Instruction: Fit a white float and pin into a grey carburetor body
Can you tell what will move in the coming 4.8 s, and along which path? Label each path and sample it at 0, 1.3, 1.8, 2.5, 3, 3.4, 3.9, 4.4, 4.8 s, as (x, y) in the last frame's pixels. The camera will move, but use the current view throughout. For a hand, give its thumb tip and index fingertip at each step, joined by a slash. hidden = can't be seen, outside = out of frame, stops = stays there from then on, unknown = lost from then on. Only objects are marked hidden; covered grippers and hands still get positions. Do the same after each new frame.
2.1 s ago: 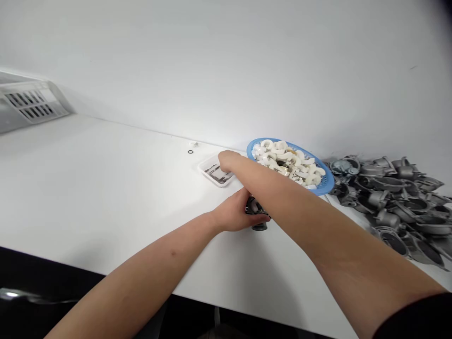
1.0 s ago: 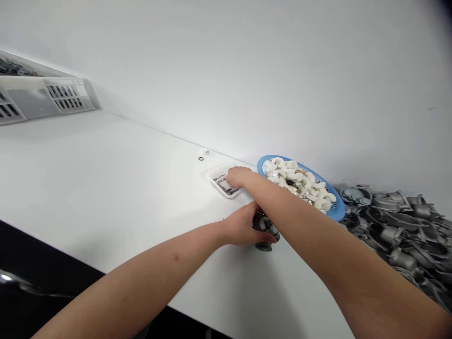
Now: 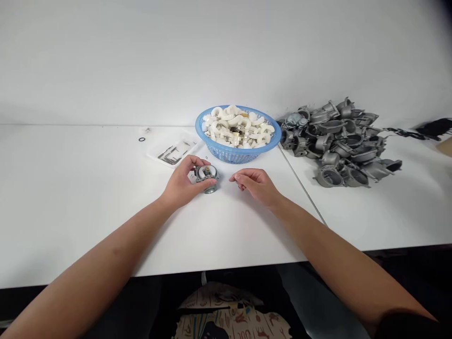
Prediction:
grey carburetor body: (207, 179) (216, 187) (214, 191) (209, 196) (211, 195) (208, 195) (209, 195) (211, 192) (215, 195)
white plastic float: (207, 171) (213, 179) (213, 182) (208, 188) (212, 188) (205, 192) (205, 189) (208, 186) (215, 187)
small metal pin: (230, 181) (223, 182) (223, 186) (219, 195) (220, 199) (214, 202) (215, 198) (218, 192) hidden
left hand: (216, 180)/(203, 169) (215, 187)/(198, 173) (214, 187)/(200, 176) (209, 199)/(212, 184) (212, 200)/(216, 186) (205, 206)/(211, 188) (207, 203)/(211, 183) (211, 201)/(213, 179) (217, 193)/(220, 186)
right hand: (235, 177)/(229, 182) (226, 184)/(223, 186) (226, 189)/(225, 192) (223, 198)/(222, 198) (224, 202)/(223, 201) (219, 202)/(217, 202) (220, 198)/(217, 198) (221, 192)/(221, 193) (222, 187)/(224, 189)

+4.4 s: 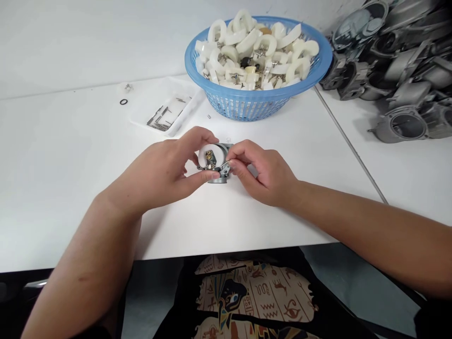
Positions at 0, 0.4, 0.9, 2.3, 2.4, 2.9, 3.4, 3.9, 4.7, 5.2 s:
grey carburetor body: (217, 164) (223, 168) (234, 159) (245, 162) (244, 164) (247, 163) (247, 163) (248, 159) (250, 161) (250, 163)
white plastic float: (210, 155) (222, 157) (224, 151) (230, 158) (231, 158) (236, 157) (241, 156) (243, 151) (249, 150) (250, 155)
left hand: (217, 177)/(218, 145) (224, 166)/(229, 154) (230, 177)/(234, 136) (232, 170)/(228, 147) (231, 167)/(230, 147) (234, 165)/(229, 154) (235, 164)/(234, 151) (247, 169)/(244, 141) (257, 167)/(251, 142) (256, 170)/(254, 145)
right hand: (231, 164)/(231, 164) (233, 156)/(235, 159) (240, 141)/(241, 148) (249, 138)/(245, 143) (246, 144)/(244, 152) (243, 147)/(243, 157) (247, 144)/(244, 151) (255, 135)/(250, 144) (264, 136)/(260, 143) (265, 135)/(262, 142)

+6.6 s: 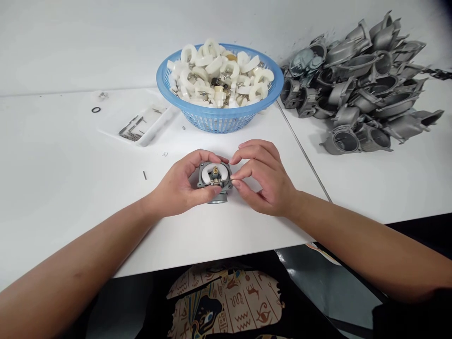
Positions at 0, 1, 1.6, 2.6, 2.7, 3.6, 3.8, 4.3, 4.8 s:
grey carburetor body: (215, 182) (213, 184) (213, 184) (212, 181) (211, 182) (185, 166) (181, 162) stops
white plastic float: (215, 173) (213, 175) (213, 174) (210, 172) (210, 172) (182, 156) (177, 151) stops
small metal pin: (230, 179) (227, 185) (228, 185) (226, 179) (225, 180) (193, 163) (189, 156) stops
left hand: (221, 189)/(220, 165) (218, 191)/(224, 165) (218, 192)/(221, 166) (212, 190)/(215, 161) (211, 187)/(213, 161) (190, 172)/(191, 148) (185, 166)/(183, 145) (185, 163)/(189, 143) (183, 165)/(185, 142)
right hand: (237, 181)/(238, 183) (233, 187)/(235, 188) (235, 186)/(236, 188) (232, 182)/(231, 185) (231, 182)/(231, 186) (201, 165)/(199, 169) (195, 158)/(193, 159) (195, 157)/(191, 158) (196, 156)/(195, 158)

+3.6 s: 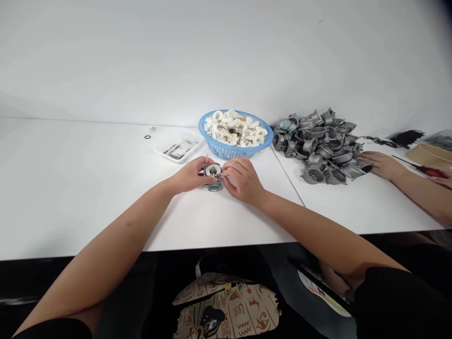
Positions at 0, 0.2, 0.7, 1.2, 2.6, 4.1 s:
left hand: (219, 180)/(218, 167) (215, 177)/(212, 165) (215, 175)/(215, 164) (215, 175)/(214, 163) (214, 176)/(205, 170) (210, 177)/(203, 165)

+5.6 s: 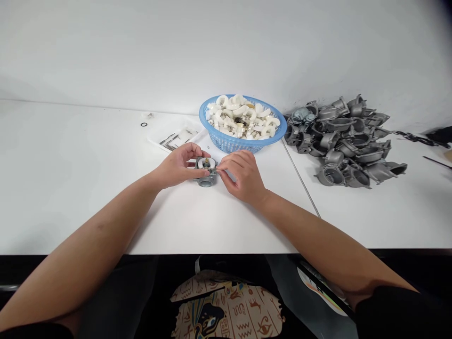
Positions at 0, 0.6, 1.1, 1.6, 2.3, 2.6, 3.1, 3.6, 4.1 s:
right hand: (221, 169)/(220, 172) (220, 168)/(218, 171) (219, 169)/(217, 172) (216, 170)/(219, 173) (216, 168)/(218, 172) (217, 169)/(219, 173) (216, 170)/(217, 173) (218, 169)/(215, 173) (212, 203)/(217, 151)

